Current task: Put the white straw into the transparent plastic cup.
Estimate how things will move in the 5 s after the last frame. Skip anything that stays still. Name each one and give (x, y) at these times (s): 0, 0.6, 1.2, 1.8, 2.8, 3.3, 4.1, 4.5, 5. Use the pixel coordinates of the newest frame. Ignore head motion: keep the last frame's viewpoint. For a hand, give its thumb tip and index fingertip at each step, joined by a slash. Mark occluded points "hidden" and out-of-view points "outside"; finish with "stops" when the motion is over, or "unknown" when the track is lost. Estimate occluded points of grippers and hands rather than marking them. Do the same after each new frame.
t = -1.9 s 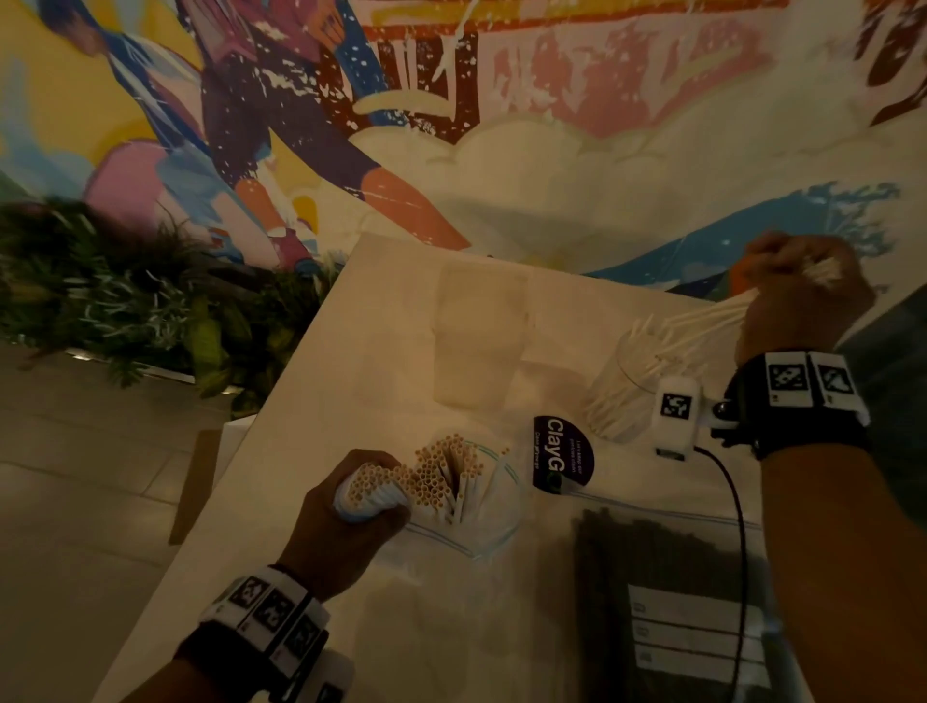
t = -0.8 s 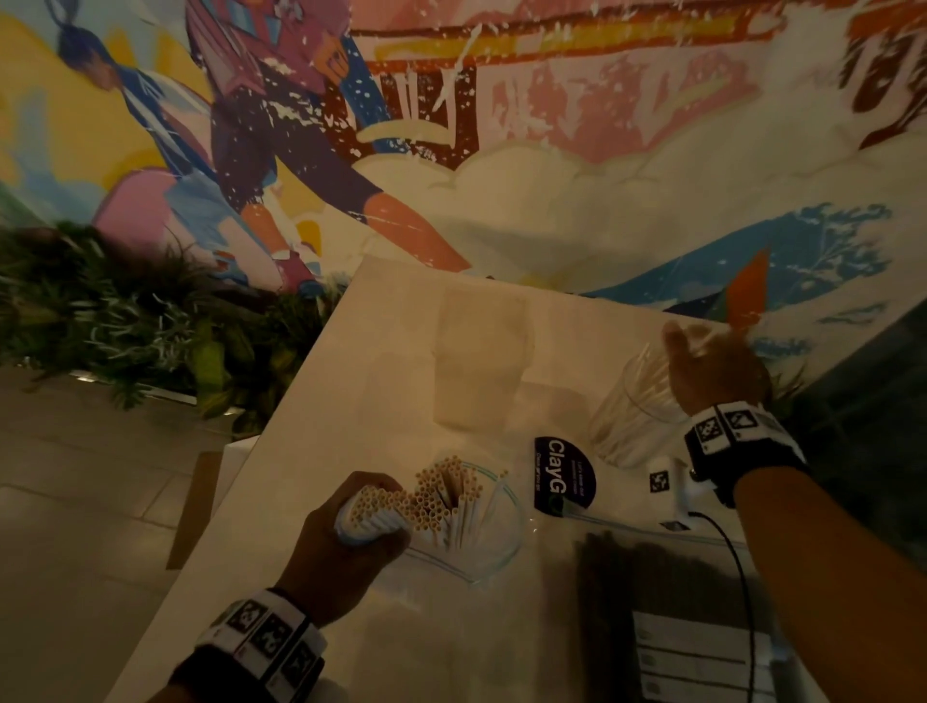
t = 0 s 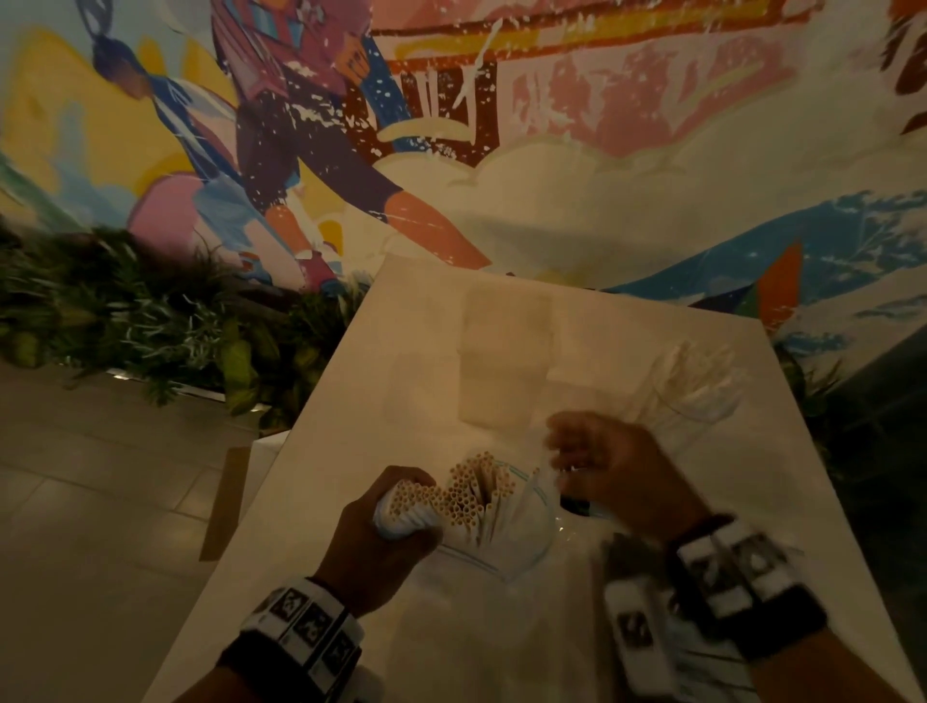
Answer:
bunch of white straws: hidden hidden (523, 494) (533, 516) (702, 437) (771, 347) (710, 370) hidden hidden
left hand: (440, 530)/(428, 483) (485, 564)/(454, 455) (444, 504)/(428, 485) (436, 514)/(420, 493) (447, 511)/(425, 492) stops
right hand: (559, 484)/(546, 428) (467, 516)/(460, 469) (501, 496)/(494, 489) (487, 514)/(500, 522) (652, 421)/(708, 425) (752, 304)/(788, 325) (729, 298)/(738, 331) (672, 350)/(705, 333) (634, 390)/(642, 337)

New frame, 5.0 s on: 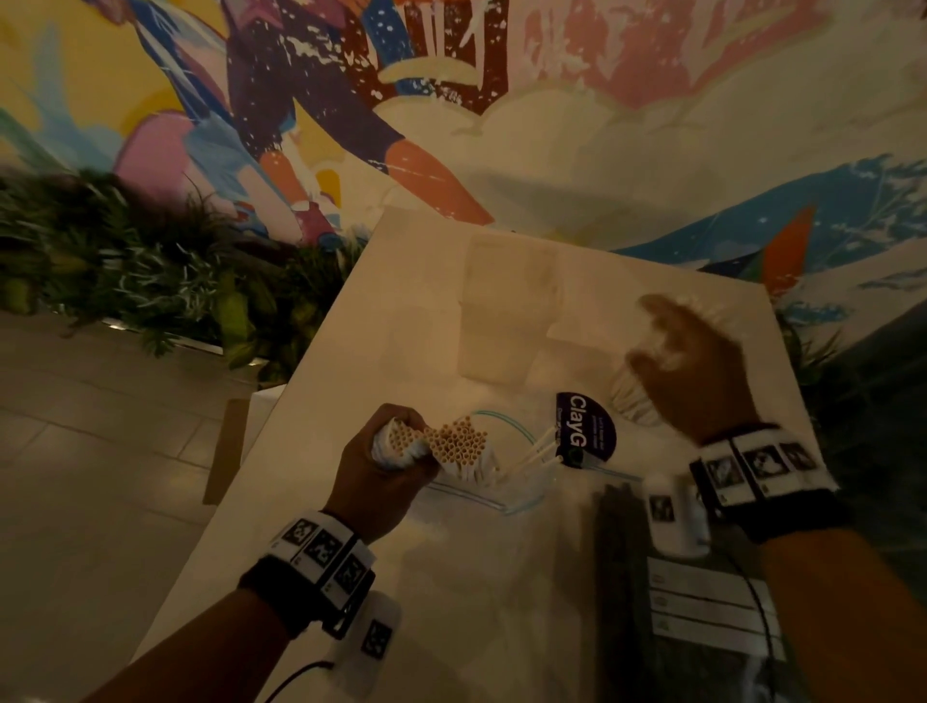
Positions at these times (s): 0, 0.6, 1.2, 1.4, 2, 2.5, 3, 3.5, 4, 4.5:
bunch of white straws: hidden hidden (499, 441) (512, 434) (545, 422) (540, 442) (646, 396) (839, 291) (724, 326) hidden
left hand: (442, 454)/(426, 435) (474, 516)/(454, 388) (463, 470)/(444, 429) (460, 468)/(441, 428) (451, 468)/(436, 431) (452, 467)/(436, 434) (447, 472)/(431, 438) (447, 468)/(429, 432) stops
right hand: (636, 344)/(647, 291) (449, 468)/(472, 400) (474, 445)/(478, 418) (487, 426)/(489, 407) (518, 400)/(502, 416) (506, 417)/(507, 461) (666, 304)/(639, 359) outside/(903, 235) (793, 241)/(733, 271) (734, 266)/(775, 241)

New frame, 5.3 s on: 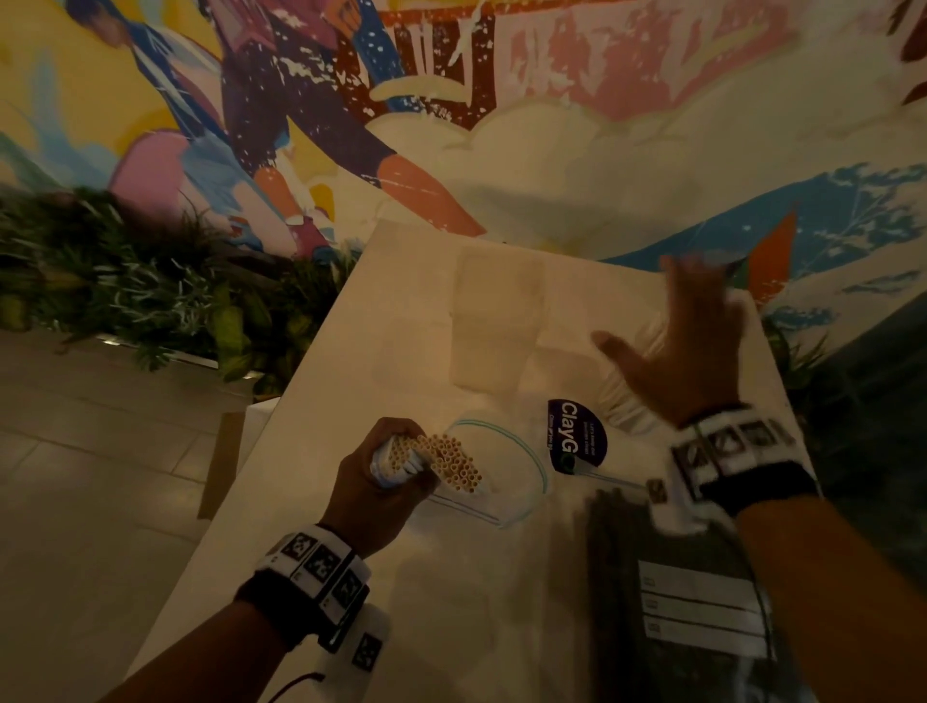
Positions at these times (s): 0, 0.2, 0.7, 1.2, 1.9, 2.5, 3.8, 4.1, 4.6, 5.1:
clear zip bag of white straws: (461, 468) (456, 465) (461, 466) (455, 447) (451, 449) (450, 452) (465, 454) stops
bunch of white straws: hidden hidden hidden (501, 447) (534, 444) (517, 471) (758, 287) (749, 291) (721, 317) (700, 340)
left hand: (435, 470)/(420, 436) (443, 476)/(425, 432) (482, 513)/(468, 417) (476, 456)/(467, 425) (461, 444)/(456, 420) (456, 449)/(457, 423) (450, 449)/(445, 421) (448, 449)/(441, 425) stops
right hand: (596, 333)/(665, 265) (461, 505)/(480, 401) (467, 468)/(467, 439) (481, 445)/(472, 421) (507, 434)/(494, 444) (476, 456)/(472, 455) (726, 262)/(755, 268) (717, 268)/(750, 271) (719, 262)/(723, 287) (718, 269)/(773, 265)

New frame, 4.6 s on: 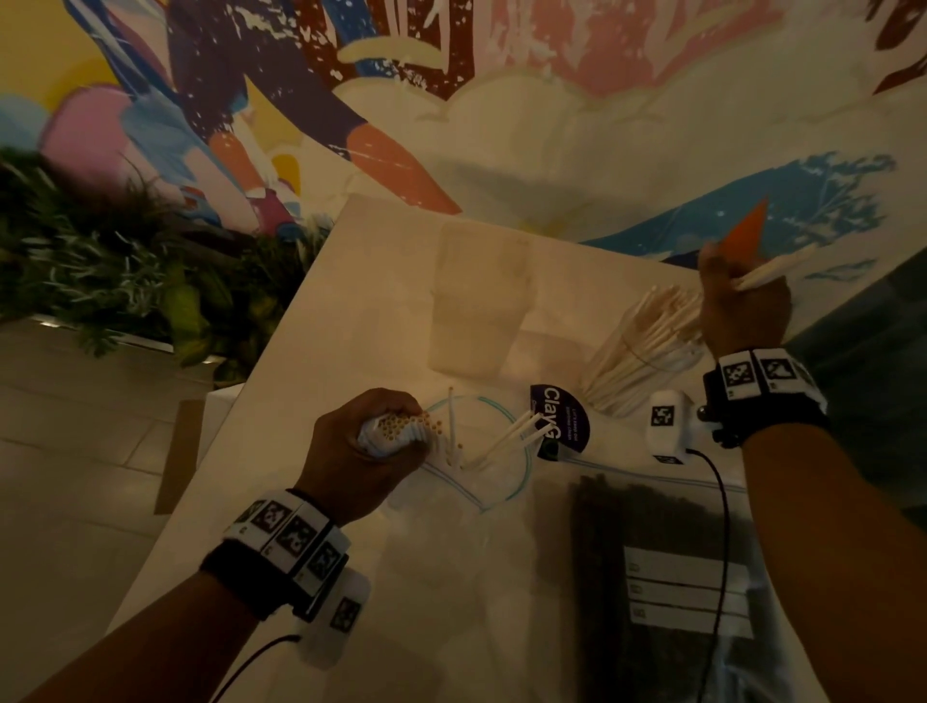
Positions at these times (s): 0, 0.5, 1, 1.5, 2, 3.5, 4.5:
clear zip bag of white straws: (443, 446) (441, 446) (443, 446) (442, 445) (437, 444) (413, 454) (438, 456)
bunch of white straws: (710, 302) (687, 325) hidden hidden hidden hidden hidden
bunch of white straws: hidden hidden hidden hidden hidden (492, 451) (765, 265)
right hand: (711, 244)/(711, 270) (709, 252)/(761, 248) (705, 230)/(722, 208) (637, 282)/(676, 257) (511, 474)/(512, 384) (472, 451)/(462, 464) (728, 254)/(775, 242)

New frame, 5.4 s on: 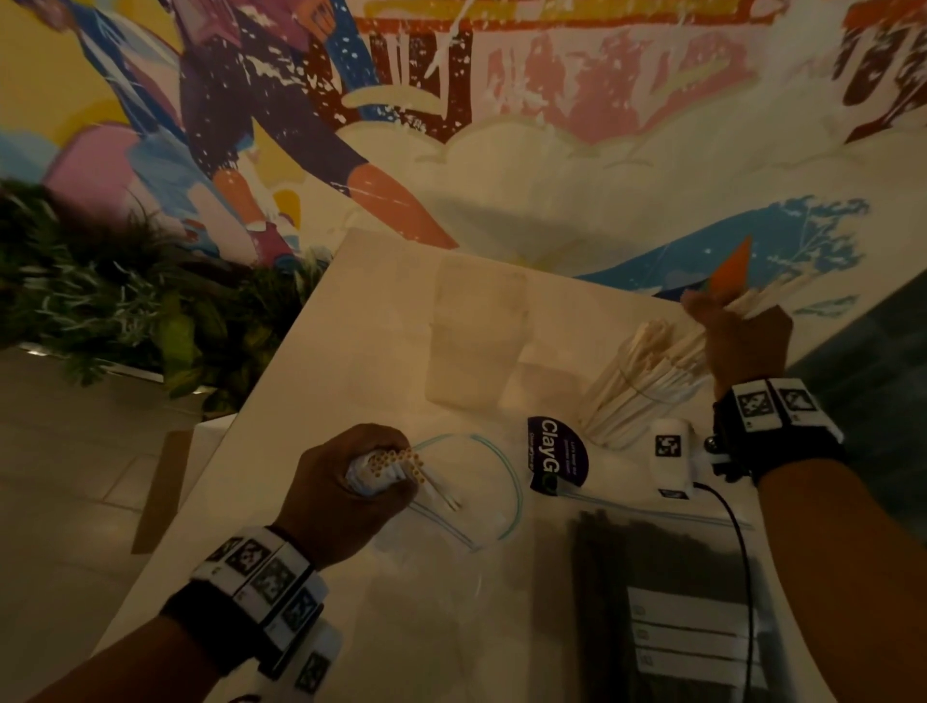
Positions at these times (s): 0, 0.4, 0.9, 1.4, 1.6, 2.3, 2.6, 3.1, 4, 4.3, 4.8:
clear zip bag of white straws: (437, 486) (436, 485) (435, 485) (433, 488) (434, 491) (394, 477) (396, 482) (414, 474) (417, 482) (416, 483) (434, 485)
bunch of white straws: (710, 329) (690, 340) hidden hidden hidden hidden hidden hidden hidden hidden hidden
bunch of white straws: hidden hidden hidden hidden hidden (437, 497) (447, 488) (469, 469) (507, 471) (503, 474) (736, 345)
left hand: (417, 485)/(416, 443) (414, 485)/(405, 444) (412, 488)/(401, 442) (413, 487)/(406, 443) (415, 492)/(410, 459) (410, 493)/(403, 442) (411, 490)/(405, 450) (441, 481)/(437, 435) (418, 479)/(413, 439) (417, 482)/(411, 435) (413, 489)/(415, 449)
right hand: (687, 294)/(704, 304) (701, 275)/(774, 259) (646, 309)/(673, 277) (637, 314)/(670, 299) (656, 337)/(666, 331) (404, 493)/(398, 442) (421, 475)/(410, 453) (445, 466)/(442, 450) (476, 472)/(473, 475) (471, 494)/(469, 486) (682, 326)/(761, 315)

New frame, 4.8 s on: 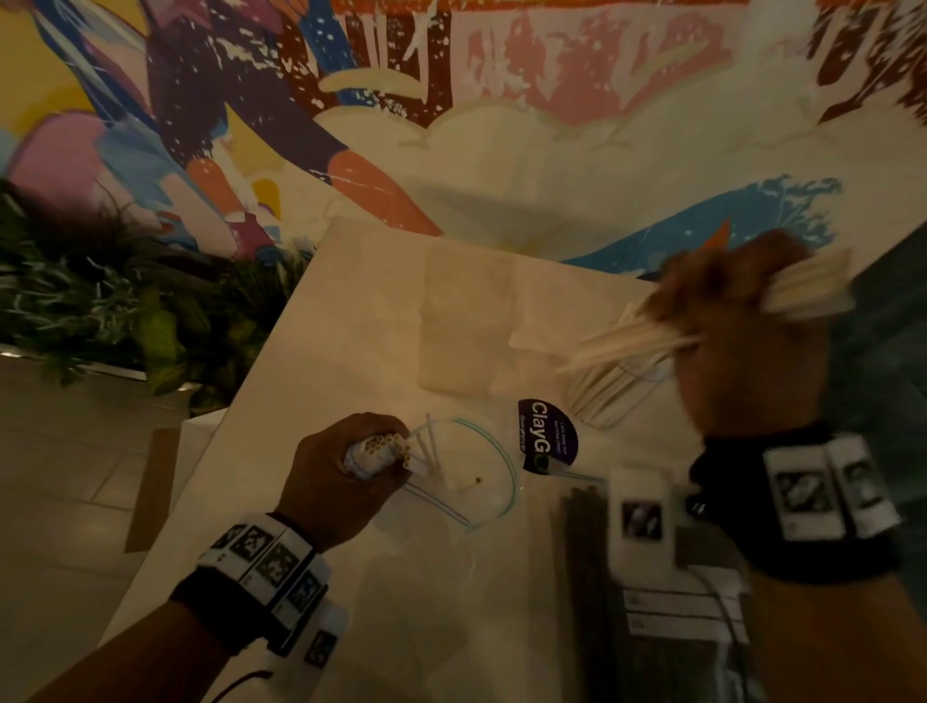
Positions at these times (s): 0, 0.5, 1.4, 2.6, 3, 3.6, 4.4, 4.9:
clear zip bag of white straws: (432, 467) (434, 469) (429, 466) (422, 463) (422, 463) (394, 466) (400, 485) (398, 491)
bunch of white straws: (717, 319) (745, 283) (697, 302) hidden hidden hidden hidden hidden
left hand: (411, 471)/(411, 432) (413, 473)/(415, 436) (409, 467)/(402, 431) (401, 465)/(396, 437) (402, 466)/(395, 429) (404, 486)/(377, 404) (402, 515)/(394, 429) (428, 508)/(421, 449)
right hand: (666, 303)/(739, 289) (749, 234)/(779, 245) (680, 263)/(713, 260) (707, 220)/(746, 187) (609, 301)/(640, 284) (409, 490)/(414, 404) (430, 466)/(424, 439) (427, 473)/(421, 450)

